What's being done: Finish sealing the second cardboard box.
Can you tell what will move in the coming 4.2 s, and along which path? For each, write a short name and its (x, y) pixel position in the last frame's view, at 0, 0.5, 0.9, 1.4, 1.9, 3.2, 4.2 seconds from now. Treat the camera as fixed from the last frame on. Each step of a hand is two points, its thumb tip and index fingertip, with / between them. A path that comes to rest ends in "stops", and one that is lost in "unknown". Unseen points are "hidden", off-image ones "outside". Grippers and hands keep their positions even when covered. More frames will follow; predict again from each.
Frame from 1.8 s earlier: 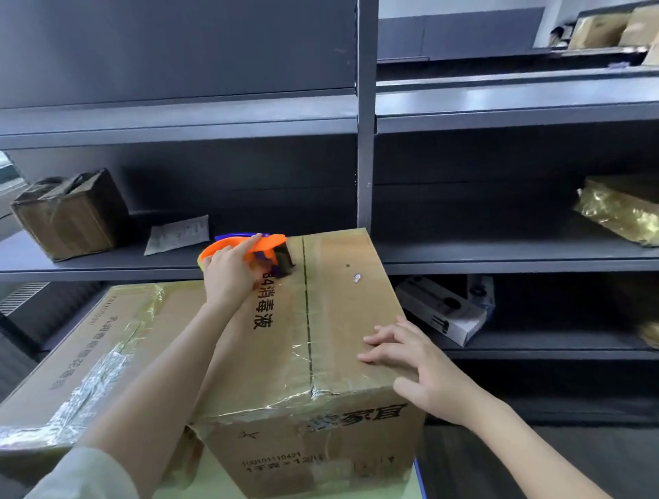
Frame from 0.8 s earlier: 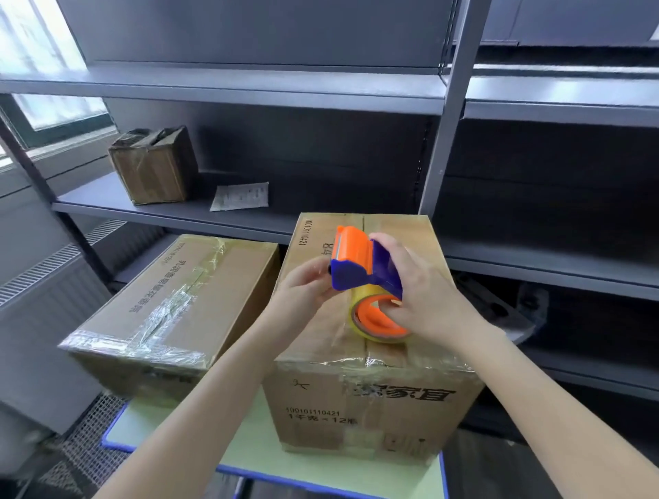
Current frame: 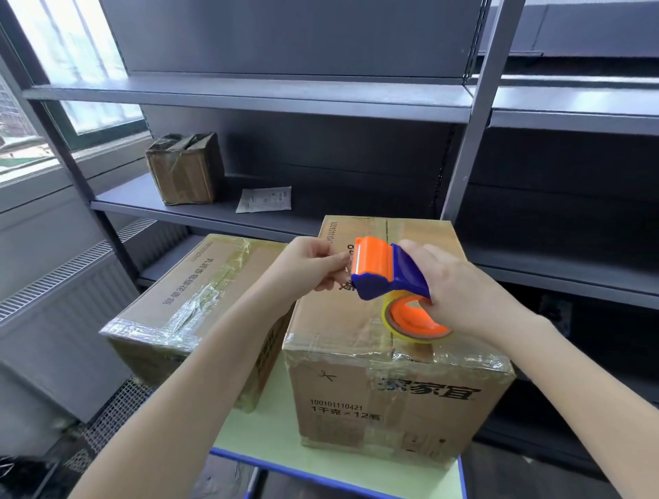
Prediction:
orange and blue tape dispenser: (397, 285) (420, 322) (457, 342) (460, 346) (460, 344) (445, 334) (501, 337)
left hand: (350, 254)/(345, 272) (261, 293)/(260, 307) (244, 327)/(244, 338) (263, 333)/(258, 353) (288, 356)/(282, 381) (334, 360)/(313, 321) (410, 375)/(388, 329)
right hand: (412, 290)/(395, 231) (428, 312)/(385, 264) (471, 321)/(413, 274) (459, 319)/(409, 273) (456, 322)/(399, 277) (443, 305)/(395, 265) (484, 319)/(439, 273)

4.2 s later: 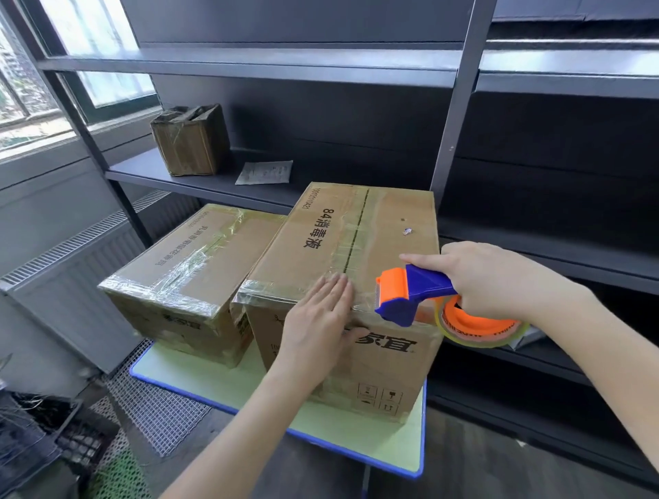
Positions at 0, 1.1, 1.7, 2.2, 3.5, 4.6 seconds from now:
orange and blue tape dispenser: (445, 300) (510, 316) (573, 335) (500, 361) (378, 238) (376, 239)
left hand: (361, 336)/(344, 291) (398, 336)/(408, 301) (388, 336)/(397, 299) (399, 346)/(413, 314) (338, 326)/(352, 296) (350, 338)/(375, 302)
right hand: (433, 284)/(390, 236) (504, 302)/(463, 249) (578, 312)/(515, 259) (496, 320)/(445, 293) (377, 262)/(382, 213) (413, 321)/(388, 310)

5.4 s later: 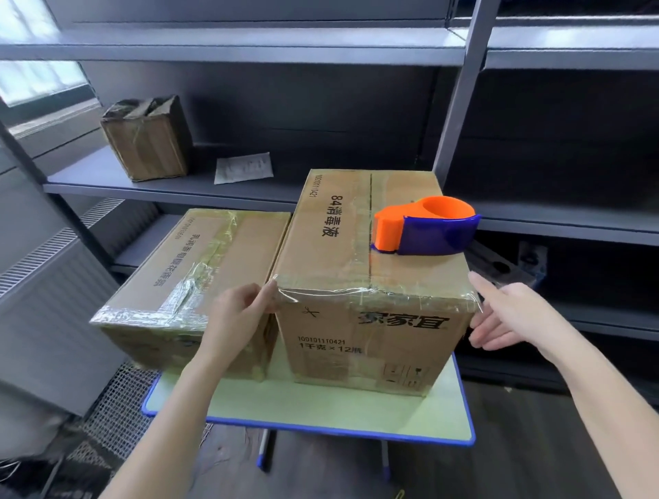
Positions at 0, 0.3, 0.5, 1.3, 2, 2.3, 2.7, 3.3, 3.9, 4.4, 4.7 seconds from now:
left hand: (273, 280)/(274, 306) (276, 286)/(279, 303) (276, 288)/(280, 302) (277, 293)/(262, 298) (316, 293)/(316, 253) (349, 292)/(358, 248) (384, 293)/(371, 247) (334, 290)/(318, 256) (326, 286)/(316, 251) (333, 289)/(326, 234) (392, 301)/(391, 252)
right hand: (463, 276)/(468, 325) (457, 294)/(458, 322) (463, 286)/(471, 323) (460, 320)/(480, 318) (433, 310)/(417, 265) (416, 300)/(395, 271) (390, 298)/(374, 261) (389, 297)/(377, 269) (420, 292)/(401, 268) (421, 288)/(402, 263) (440, 267)/(431, 253)

